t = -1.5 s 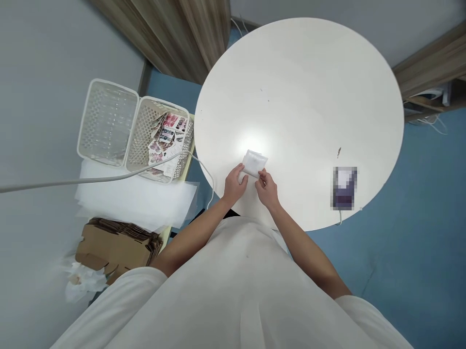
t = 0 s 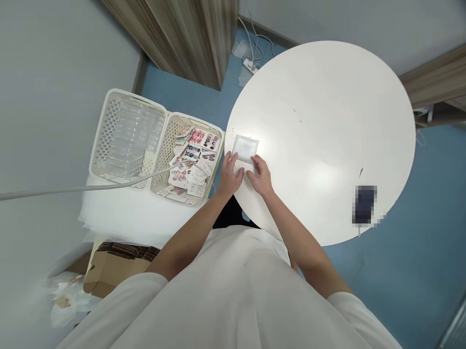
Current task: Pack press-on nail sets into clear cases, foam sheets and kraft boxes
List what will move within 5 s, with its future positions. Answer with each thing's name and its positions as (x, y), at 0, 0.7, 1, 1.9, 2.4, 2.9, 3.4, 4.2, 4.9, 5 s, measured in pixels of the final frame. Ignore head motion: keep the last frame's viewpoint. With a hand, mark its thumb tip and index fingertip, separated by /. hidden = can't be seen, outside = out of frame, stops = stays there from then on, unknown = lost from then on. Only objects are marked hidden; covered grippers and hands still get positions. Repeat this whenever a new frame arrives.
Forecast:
kraft cardboard mailer box: (116, 270) (116, 270) (116, 270) (116, 270) (138, 268) (129, 277) (122, 284) (135, 258) (215, 219) (244, 207)
left hand: (242, 169)/(237, 154) (243, 187)/(232, 170) (236, 204)/(222, 189) (155, 276)/(143, 269) (181, 278)/(160, 267) (161, 278)/(169, 271) (149, 294)/(156, 285) (153, 277)/(144, 273) (184, 248)/(188, 250) (206, 236)/(211, 233)
right hand: (248, 172)/(251, 157) (259, 181)/(264, 161) (262, 194)/(264, 174) (159, 265)/(156, 250) (162, 244)/(159, 242) (150, 268)/(150, 260) (145, 277)/(149, 249) (162, 259)/(142, 242) (259, 234)/(254, 222) (287, 228)/(279, 221)

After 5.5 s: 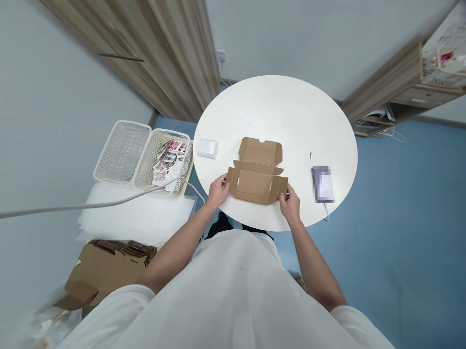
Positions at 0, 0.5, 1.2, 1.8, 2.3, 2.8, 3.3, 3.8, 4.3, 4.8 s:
kraft cardboard mailer box: (257, 173) (266, 173) (267, 176) (269, 173) (268, 174) (270, 176) (270, 178) (267, 180) stops
left hand: (228, 184)/(230, 174) (236, 183)/(235, 170) (247, 197)/(246, 180) (248, 195)/(254, 196) (248, 197)/(255, 193) (253, 199)/(259, 174) (253, 200)/(260, 177) (247, 201)/(242, 176) (239, 189)/(238, 182) (252, 193)/(247, 184)
right hand: (284, 195)/(283, 184) (287, 202)/(295, 188) (289, 188)/(297, 176) (289, 163)/(295, 159) (292, 167)/(288, 164) (294, 171)/(288, 170) (287, 182)/(290, 172) (272, 204)/(275, 180) (269, 205)/(274, 181) (267, 206)/(273, 181)

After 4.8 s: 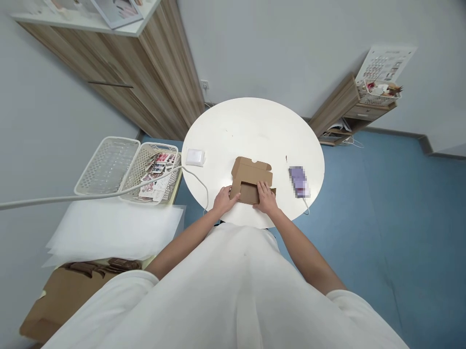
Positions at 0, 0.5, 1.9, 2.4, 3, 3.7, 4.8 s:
kraft cardboard mailer box: (250, 181) (249, 183) (252, 185) (256, 185) (257, 184) (258, 182) (261, 172)
left hand: (238, 195)/(233, 188) (232, 193)/(230, 191) (241, 209)/(240, 182) (247, 209)/(244, 182) (248, 209)/(245, 182) (250, 209)/(245, 179) (247, 190)/(245, 180)
right hand: (254, 207)/(256, 182) (251, 213)/(255, 184) (269, 201)/(281, 187) (272, 195)/(271, 192) (271, 197)/(271, 196) (268, 195)/(271, 196) (272, 196)/(273, 187)

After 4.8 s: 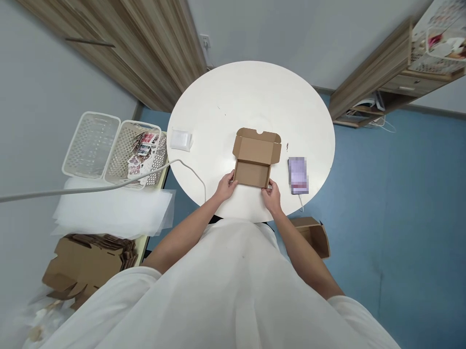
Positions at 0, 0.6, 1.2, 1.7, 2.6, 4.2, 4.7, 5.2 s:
white foam-wrapped nail case: (181, 141) (181, 141) (182, 141) (183, 141) (248, 167) (249, 173) (249, 173) hidden
kraft cardboard mailer box: (255, 162) (254, 158) (254, 158) (254, 158) (254, 158) (255, 159) (249, 169) (247, 181)
left hand: (236, 181)/(236, 169) (220, 176)/(216, 166) (179, 146)/(173, 139) (181, 148)/(179, 140) (246, 183)/(242, 169) (231, 143)/(241, 151) (218, 153)/(233, 157) (232, 176)/(234, 172)
right hand: (263, 190)/(267, 179) (251, 188)/(260, 175) (190, 149)/(197, 148) (190, 148)/(193, 143) (255, 178)/(251, 173) (284, 145)/(275, 161) (282, 159)/(263, 161) (267, 178)/(263, 172)

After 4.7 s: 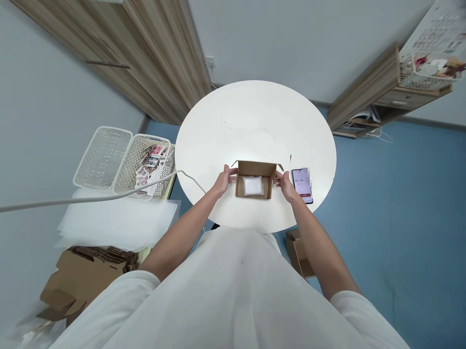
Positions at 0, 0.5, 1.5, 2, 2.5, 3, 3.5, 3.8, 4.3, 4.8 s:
kraft cardboard mailer box: (255, 179) (253, 191) (249, 188) (247, 182) (244, 173) (245, 173) (245, 173) (245, 174) (242, 173) (242, 179)
left hand: (226, 165)/(240, 169) (239, 187)/(240, 182) (231, 208)/(231, 189) (234, 193)/(231, 177) (230, 174)/(230, 172) (229, 174)/(230, 169) (227, 174)/(230, 165) (229, 168)/(229, 165) (229, 170)/(229, 167) (226, 179)/(225, 172)
right hand: (287, 170)/(268, 172) (273, 188)/(269, 183) (258, 210)/(268, 193) (266, 193)/(267, 180) (262, 166)/(263, 175) (262, 167)/(259, 169) (263, 169)/(261, 164) (263, 167)/(259, 166) (259, 171)/(257, 172) (258, 182)/(258, 176)

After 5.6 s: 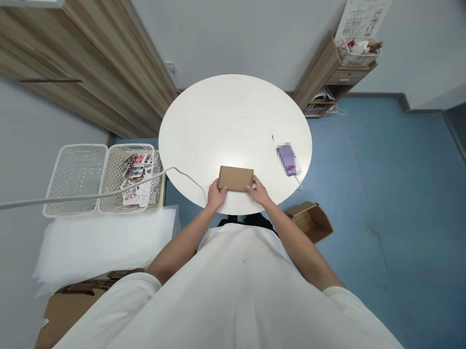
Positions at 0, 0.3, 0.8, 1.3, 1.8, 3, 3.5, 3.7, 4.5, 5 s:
kraft cardboard mailer box: (236, 178) (237, 182) (241, 186) (241, 187) (240, 186) (303, 210) (303, 210) (303, 210) hidden hidden
left hand: (226, 187)/(221, 178) (231, 190)/(230, 182) (245, 191)/(242, 182) (246, 189)/(240, 179) (248, 190)/(245, 181) (326, 221)/(325, 207) (283, 200)/(279, 195) (259, 199)/(256, 194) (180, 214)/(177, 212) (145, 195)/(139, 191)
right hand: (248, 187)/(252, 175) (252, 196)/(259, 180) (266, 202)/(274, 183) (265, 201)/(275, 183) (264, 201)/(275, 183) (336, 229)/(345, 229) (314, 199)/(312, 189) (291, 195)/(286, 187) (198, 194)/(196, 193) (156, 190)/(152, 185)

